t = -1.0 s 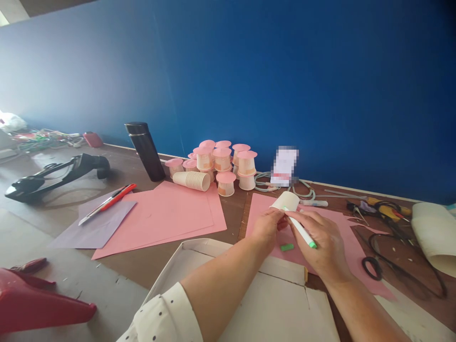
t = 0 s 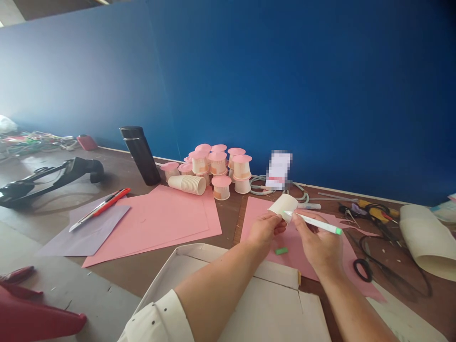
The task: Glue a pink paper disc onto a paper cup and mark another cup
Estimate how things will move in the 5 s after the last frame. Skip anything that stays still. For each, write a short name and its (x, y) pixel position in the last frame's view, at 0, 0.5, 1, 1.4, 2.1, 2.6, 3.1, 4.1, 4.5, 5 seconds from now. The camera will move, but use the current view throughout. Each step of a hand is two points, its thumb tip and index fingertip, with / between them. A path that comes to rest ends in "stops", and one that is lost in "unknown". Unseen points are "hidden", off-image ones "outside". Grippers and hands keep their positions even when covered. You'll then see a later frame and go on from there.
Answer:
white paper cup: (284, 207) (282, 206) (278, 195) (282, 196) stops
white marker with green end: (315, 222) (310, 221) (318, 211) (321, 209) (313, 213) (312, 212) (310, 212) (307, 209) stops
left hand: (286, 213)/(284, 218) (286, 212)/(284, 217) (280, 202)/(280, 206) (284, 202)/(282, 206) (285, 202)/(285, 206) (287, 203)/(287, 207) (286, 204)/(287, 208) stops
right hand: (295, 215)/(296, 214) (293, 213)/(294, 213) (302, 199)/(302, 201) (305, 196)/(301, 201) (298, 204)/(297, 205) (296, 204)/(295, 204) (294, 203)/(294, 204) (291, 201)/(292, 203) stops

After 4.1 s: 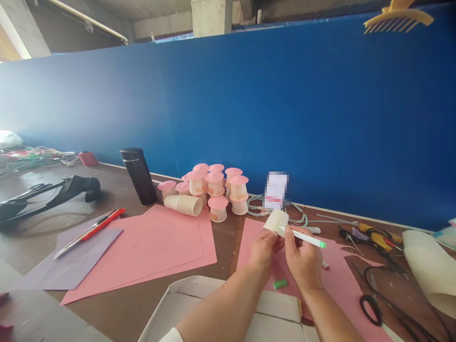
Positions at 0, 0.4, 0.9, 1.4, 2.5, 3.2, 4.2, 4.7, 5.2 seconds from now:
white marker with green end: (304, 237) (309, 236) (307, 234) (304, 236) (309, 237) (306, 235) (306, 236) (320, 238) (310, 235)
right hand: (288, 228)/(289, 228) (290, 228)/(291, 229) (287, 227)/(289, 230) (286, 228)/(289, 231) (291, 228)/(292, 231) (289, 228)/(291, 230) (289, 228)/(291, 230) (298, 226)/(301, 230) (292, 229)/(294, 231)

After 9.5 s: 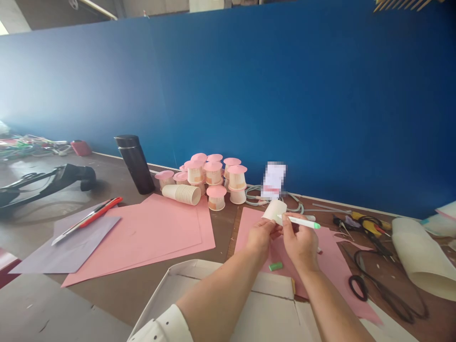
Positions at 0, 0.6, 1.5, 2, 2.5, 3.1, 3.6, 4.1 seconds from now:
white marker with green end: (299, 221) (301, 222) (302, 222) (303, 222) (306, 223) (300, 221) (315, 224) (305, 221)
right hand: (285, 217)/(284, 216) (285, 216)/(286, 216) (286, 216)/(287, 216) (287, 216)/(287, 217) (289, 216)/(289, 216) (285, 217)/(285, 215) (296, 216)/(297, 216) (289, 218)/(289, 216)

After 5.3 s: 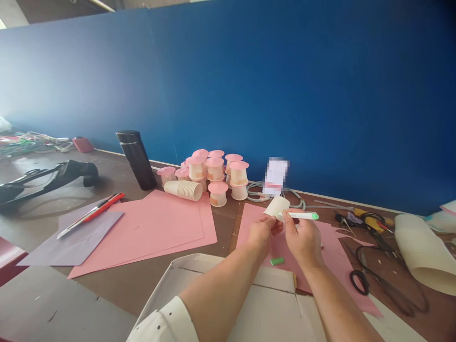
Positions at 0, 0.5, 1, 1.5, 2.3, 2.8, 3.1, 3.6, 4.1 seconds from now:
white marker with green end: (300, 215) (300, 215) (305, 217) (302, 216) (307, 218) (304, 217) (302, 217) (312, 219) (304, 217)
right hand: (286, 213)/(286, 212) (288, 213)/(287, 212) (290, 213)/(289, 211) (288, 214)/(287, 213) (290, 214)/(290, 212) (289, 213)/(288, 212) (288, 214)/(286, 213) (295, 213)/(295, 211) (289, 214)/(288, 211)

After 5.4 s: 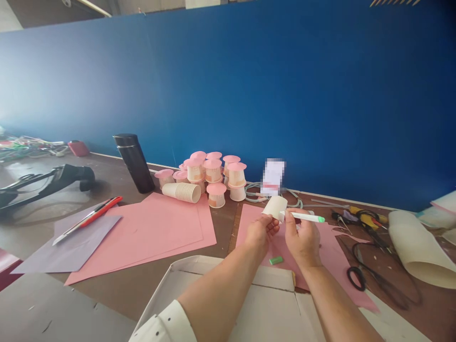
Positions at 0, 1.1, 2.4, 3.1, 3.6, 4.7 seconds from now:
white marker with green end: (304, 217) (304, 216) (297, 214) (298, 214) (307, 215) (294, 218)

